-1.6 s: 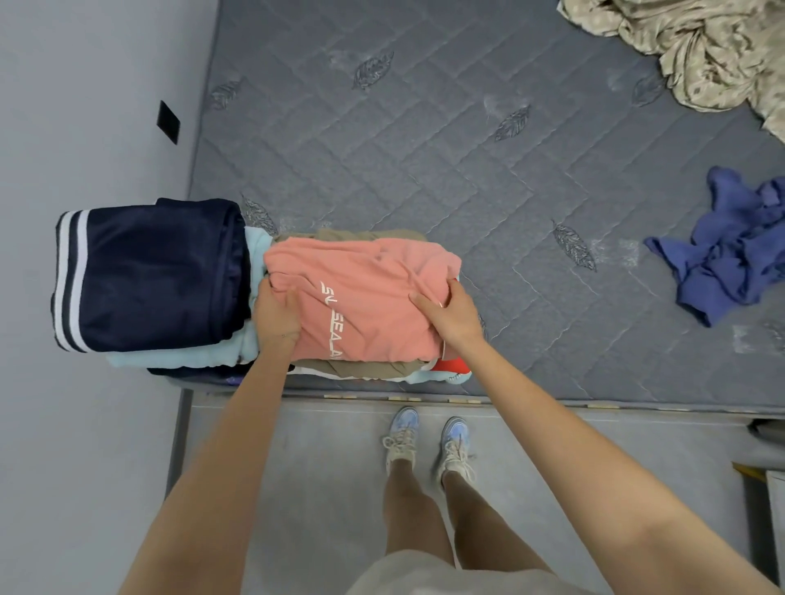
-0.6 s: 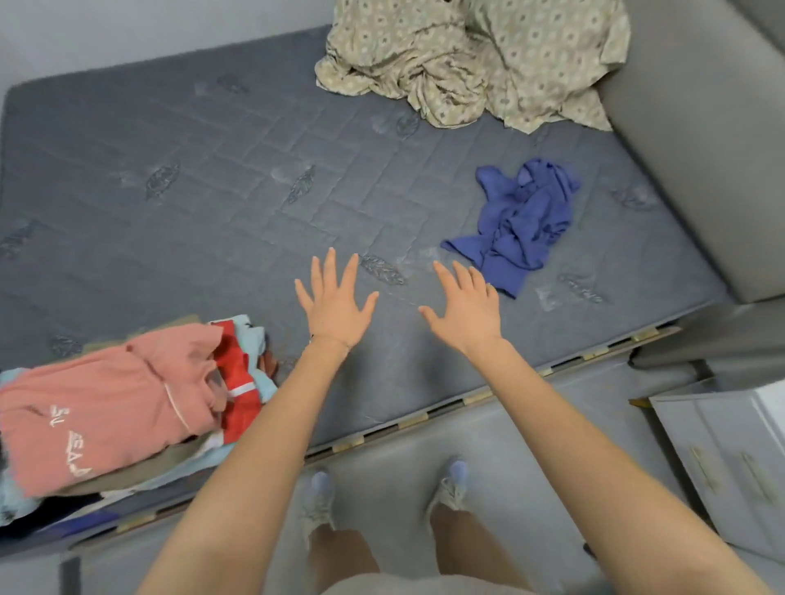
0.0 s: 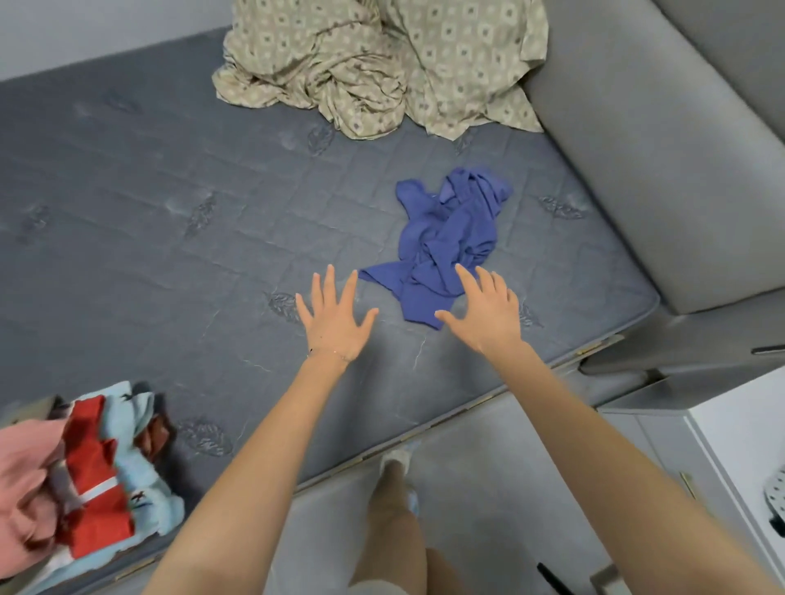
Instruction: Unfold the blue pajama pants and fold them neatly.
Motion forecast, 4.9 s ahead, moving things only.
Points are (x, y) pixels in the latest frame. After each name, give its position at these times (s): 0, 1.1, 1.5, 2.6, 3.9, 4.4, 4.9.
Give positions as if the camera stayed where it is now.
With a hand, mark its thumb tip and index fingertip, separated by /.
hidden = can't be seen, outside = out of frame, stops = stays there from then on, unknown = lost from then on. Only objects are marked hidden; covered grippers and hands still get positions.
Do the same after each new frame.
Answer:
blue pajama pants: (439, 264) (438, 260) (438, 238) (207, 227) (268, 329) (278, 331) (240, 323)
left hand: (373, 307)/(351, 271) (439, 251)/(435, 259) (406, 217)/(411, 222) outside/(17, 122) (237, 349)/(228, 342) (302, 352)/(291, 328) (295, 315)/(282, 282)
right hand: (439, 307)/(463, 262) (466, 250)/(466, 232) (460, 210)/(466, 216) (257, 122)/(268, 142) (317, 325)/(328, 303) (339, 330)/(356, 305) (289, 298)/(294, 305)

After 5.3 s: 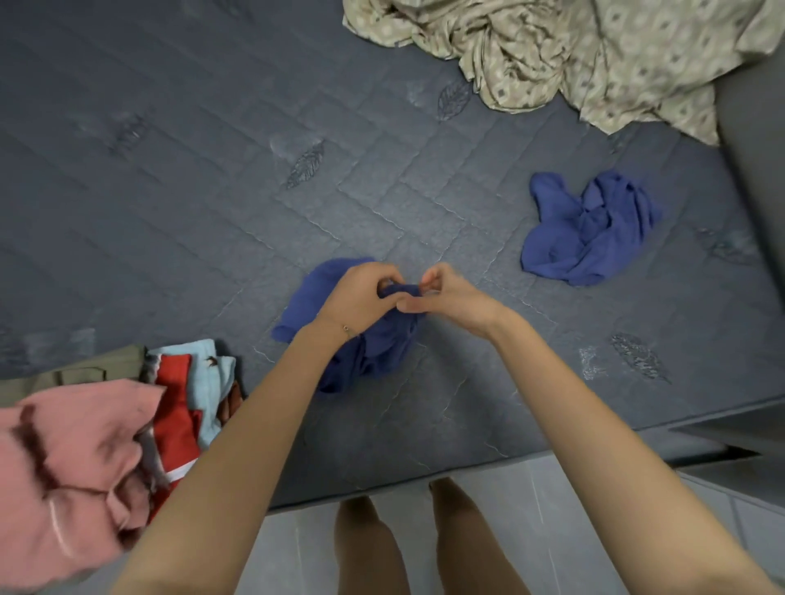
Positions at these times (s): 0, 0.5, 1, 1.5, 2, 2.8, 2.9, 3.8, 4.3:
blue pajama pants: (356, 325) (330, 316) (358, 296) hidden (367, 303) (340, 353) (337, 349) (311, 382) (361, 412)
left hand: (407, 295)/(398, 296) (334, 173)/(326, 185) outside unknown
right hand: (398, 308)/(418, 287) (387, 339)/(392, 323) (498, 155)/(519, 162) unknown

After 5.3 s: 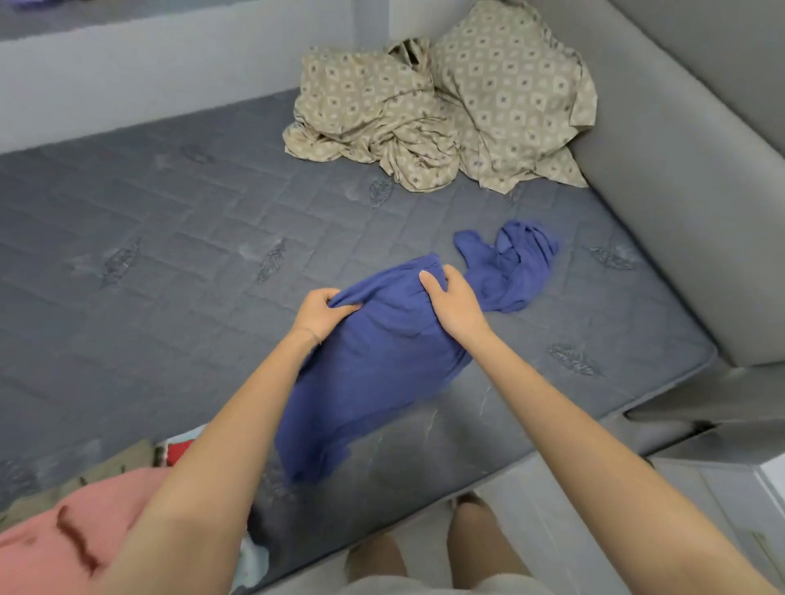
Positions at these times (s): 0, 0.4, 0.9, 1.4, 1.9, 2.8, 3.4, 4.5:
blue pajama pants: (374, 356) (437, 348) (427, 361) (417, 362) (407, 367) (406, 366) (420, 363) (412, 363)
left hand: (359, 306)/(345, 313) (434, 307)/(433, 313) (454, 314)/(439, 303) (339, 376)/(324, 362) (289, 408)/(284, 404) (313, 407)/(317, 410) (338, 404)/(336, 404) (330, 411)/(329, 417)
right hand: (423, 271)/(427, 287) (495, 282)/(506, 294) (502, 303)/(507, 308) (415, 339)/(420, 316) (347, 382)/(346, 353) (357, 420)/(370, 407) (359, 384)/(348, 369) (347, 355)/(339, 350)

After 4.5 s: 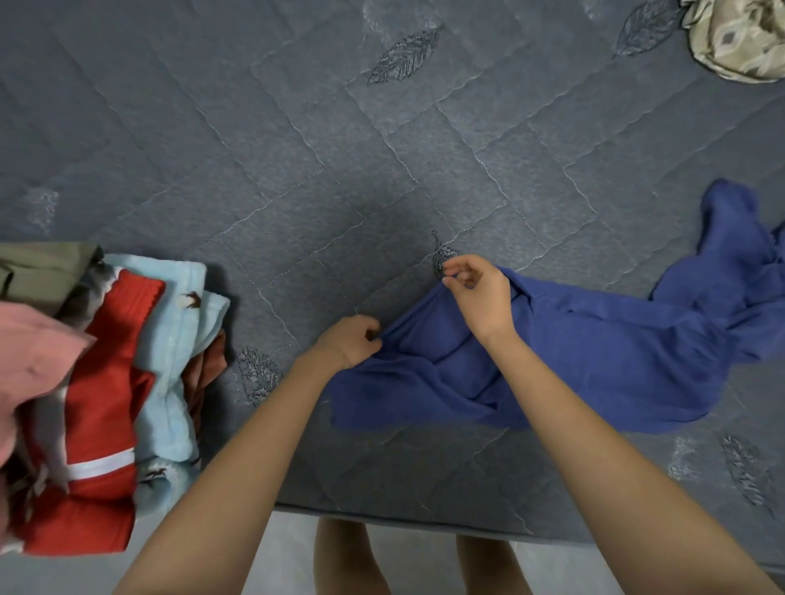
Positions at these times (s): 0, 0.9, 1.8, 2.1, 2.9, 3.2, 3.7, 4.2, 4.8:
blue pajama pants: (540, 353) (525, 353) (492, 356) (494, 354) (472, 341) (476, 345) (479, 352) (483, 353) (492, 355)
left hand: (377, 341)/(373, 350) (364, 402)/(350, 411) (316, 332)/(315, 334) (345, 335)/(326, 320) (285, 245)/(279, 232) (281, 300)/(260, 295) (264, 290)/(264, 287) (334, 397)/(328, 390) (304, 370)/(313, 366)
right hand: (448, 281)/(444, 269) (389, 325)/(389, 323) (373, 318)/(359, 287) (345, 302)/(344, 305) (357, 262)/(361, 255) (357, 318)/(362, 309) (347, 364)/(356, 352) (373, 430)/(372, 398) (380, 359)/(380, 359)

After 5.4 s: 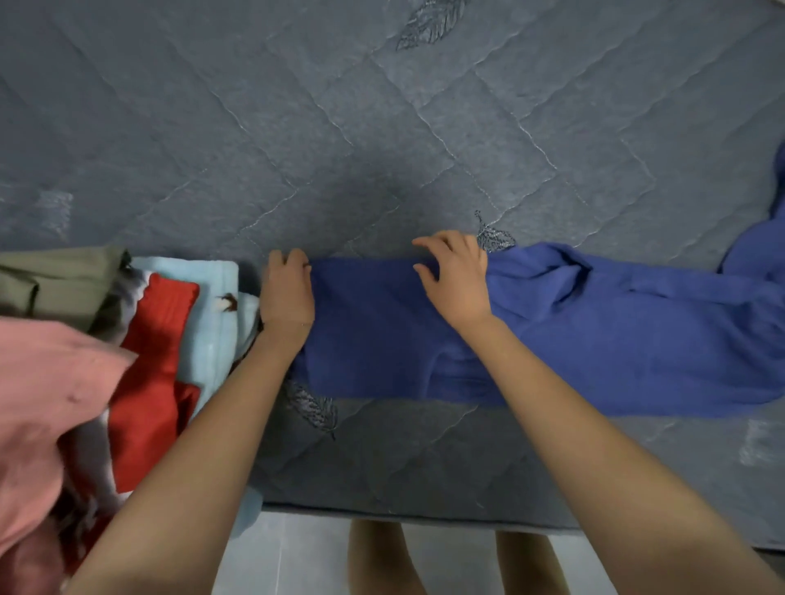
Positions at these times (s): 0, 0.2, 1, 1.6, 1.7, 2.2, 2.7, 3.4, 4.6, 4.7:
blue pajama pants: (540, 331) (554, 336) (554, 336) (526, 334) (528, 334) (449, 319) (416, 318) (432, 323) (398, 323) (397, 321)
left hand: (300, 265)/(302, 268) (375, 273)/(369, 245) (628, 346)/(641, 310) (628, 344)/(626, 311) (627, 336)/(621, 315) (398, 287)/(386, 280) (315, 297)/(310, 297) (456, 348)/(452, 296) (341, 312)/(313, 305) (362, 325)/(331, 324)
right hand: (422, 265)/(418, 244) (484, 286)/(488, 259) (726, 338)/outside (744, 331)/(748, 342) (707, 318)/(718, 333) (382, 338)/(371, 314) (485, 327)/(521, 285) (547, 306)/(556, 325) (437, 349)/(471, 316) (433, 353)/(458, 338)

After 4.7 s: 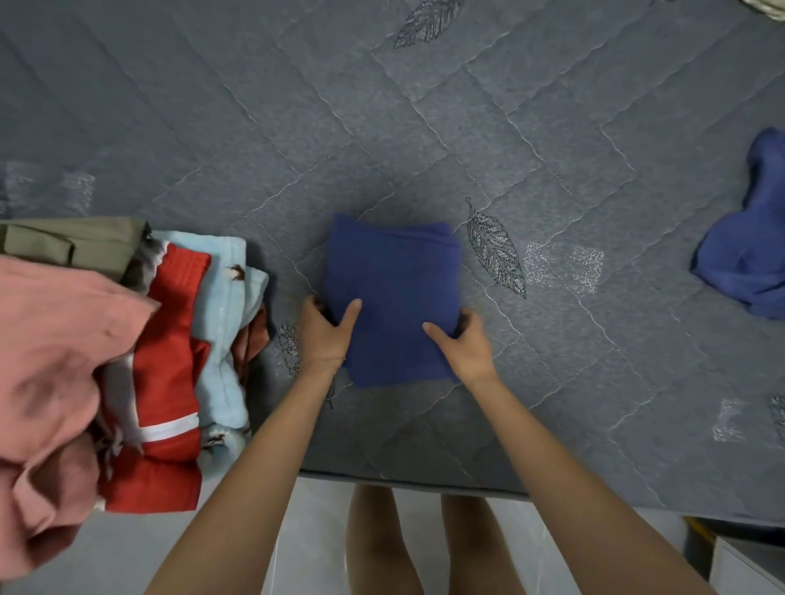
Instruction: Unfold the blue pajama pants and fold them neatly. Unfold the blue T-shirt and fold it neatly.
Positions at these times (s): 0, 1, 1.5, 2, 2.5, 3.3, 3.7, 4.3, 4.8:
blue pajama pants: (392, 301) (393, 245) (386, 244) (388, 266) outside hidden hidden hidden hidden
left hand: (359, 300)/(331, 300) (353, 247)/(342, 233) (372, 250)/(327, 226) (361, 265)/(345, 266) outside unknown
right hand: (424, 327)/(448, 315) (442, 248)/(446, 244) (413, 251)/(446, 222) (418, 253)/(415, 255) (3, 249)/(141, 228) unknown

